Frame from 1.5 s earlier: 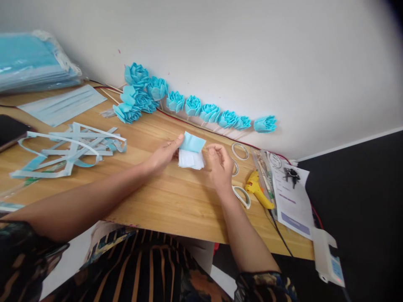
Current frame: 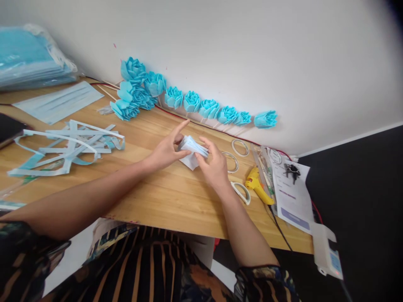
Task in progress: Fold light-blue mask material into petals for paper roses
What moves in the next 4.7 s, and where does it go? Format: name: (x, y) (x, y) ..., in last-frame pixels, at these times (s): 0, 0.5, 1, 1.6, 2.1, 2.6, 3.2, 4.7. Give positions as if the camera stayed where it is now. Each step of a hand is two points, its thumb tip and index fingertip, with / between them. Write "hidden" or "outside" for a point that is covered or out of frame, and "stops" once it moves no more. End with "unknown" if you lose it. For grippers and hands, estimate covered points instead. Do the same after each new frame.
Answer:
left hand: (193, 153)/(189, 120) (188, 160)/(195, 135) (187, 158)/(192, 129) (192, 149)/(193, 137) (192, 154)/(195, 146) (193, 157)/(193, 149) (193, 159)/(194, 152) (192, 160)/(194, 127)
right hand: (197, 154)/(197, 138) (195, 158)/(198, 137) (193, 160)/(198, 136) (195, 153)/(203, 133) (198, 150)/(197, 150) (194, 152)/(195, 153) (196, 151)/(196, 151) (189, 156)/(198, 136)

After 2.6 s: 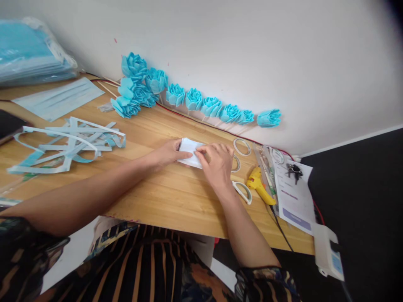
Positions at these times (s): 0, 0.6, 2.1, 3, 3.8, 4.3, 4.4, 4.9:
stack of light-blue mask fabric squares: (191, 152) (191, 153) (195, 149) (199, 147) (198, 156) (194, 150) stops
left hand: (195, 156)/(195, 148) (195, 157)/(195, 150) (193, 158)/(196, 126) (195, 152)/(196, 133) (195, 159)/(199, 137) (192, 152)/(196, 137) (191, 151)/(196, 140) (191, 158)/(195, 130)
right hand: (196, 151)/(197, 152) (198, 150)/(198, 149) (191, 155)/(199, 135) (198, 148)/(208, 131) (195, 155)/(191, 139) (198, 154)/(201, 133) (199, 152)/(197, 141) (194, 157)/(194, 144)

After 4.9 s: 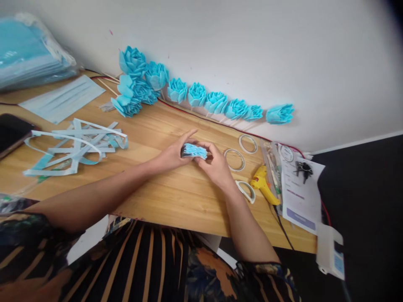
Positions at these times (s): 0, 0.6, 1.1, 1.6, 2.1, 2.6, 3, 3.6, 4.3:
left hand: (194, 159)/(198, 129) (194, 155)/(198, 133) (191, 152)/(198, 139) (192, 154)/(198, 139) (190, 152)/(197, 137) (189, 155)/(198, 132) (188, 155)/(198, 132) (189, 151)/(194, 129) (195, 146)/(192, 145)
right hand: (196, 158)/(196, 144) (195, 157)/(197, 143) (220, 147)/(213, 133) (212, 149)/(206, 132) (192, 154)/(199, 135) (193, 156)/(194, 142) (197, 156)/(194, 143) (193, 155)/(193, 146) (195, 153)/(196, 142)

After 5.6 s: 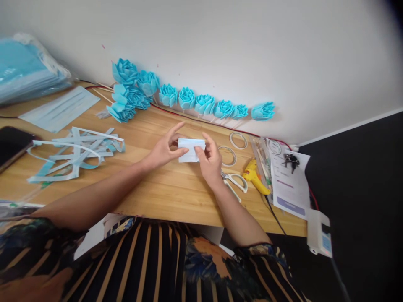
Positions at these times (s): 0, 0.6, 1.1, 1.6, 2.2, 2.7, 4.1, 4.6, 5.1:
left hand: (190, 151)/(185, 121) (186, 150)/(185, 144) (183, 157)/(189, 129) (182, 157)/(187, 127) (184, 157)/(188, 127) (187, 158)/(187, 127) (183, 147)/(186, 122) (184, 144)/(186, 146) (185, 144)/(187, 144)
right hand: (196, 147)/(201, 133) (191, 151)/(193, 137) (186, 155)/(188, 140) (186, 156)/(186, 140) (188, 155)/(185, 141) (184, 156)/(187, 138) (187, 155)/(189, 137) (188, 153)/(194, 135) (187, 154)/(191, 140)

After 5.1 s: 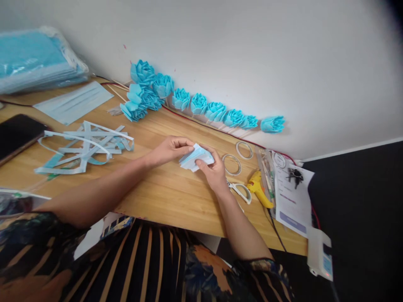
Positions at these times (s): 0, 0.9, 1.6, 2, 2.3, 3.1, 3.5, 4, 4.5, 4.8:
left hand: (196, 150)/(196, 150) (196, 154)/(192, 154) (194, 155)/(194, 154) (195, 156)/(197, 151) (195, 159)/(198, 159) (186, 159)/(198, 139) (190, 159)/(199, 140) (193, 151)/(195, 134) (194, 156)/(199, 138) (194, 159)/(201, 149)
right hand: (196, 160)/(199, 146) (195, 159)/(201, 144) (201, 156)/(202, 156) (203, 155)/(203, 154) (198, 158)/(200, 147) (196, 160)/(195, 145) (197, 161)/(197, 142) (196, 159)/(200, 142) (203, 154)/(200, 152) (201, 156)/(198, 151)

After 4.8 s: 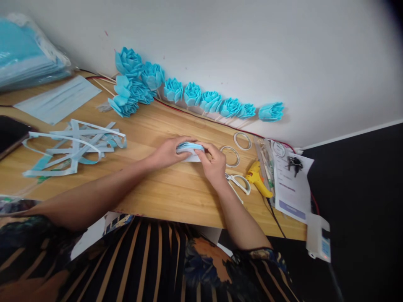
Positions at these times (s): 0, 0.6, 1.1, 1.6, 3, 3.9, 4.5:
left hand: (190, 153)/(197, 142) (190, 147)/(190, 144) (187, 153)/(193, 133) (189, 152)/(193, 132) (190, 146)/(187, 146) (186, 152)/(190, 131) (186, 155)/(190, 134)
right hand: (196, 149)/(194, 144) (196, 151)/(199, 132) (192, 154)/(193, 134) (192, 154)/(193, 135) (195, 150)/(197, 137) (197, 152)/(197, 138) (195, 154)/(193, 142)

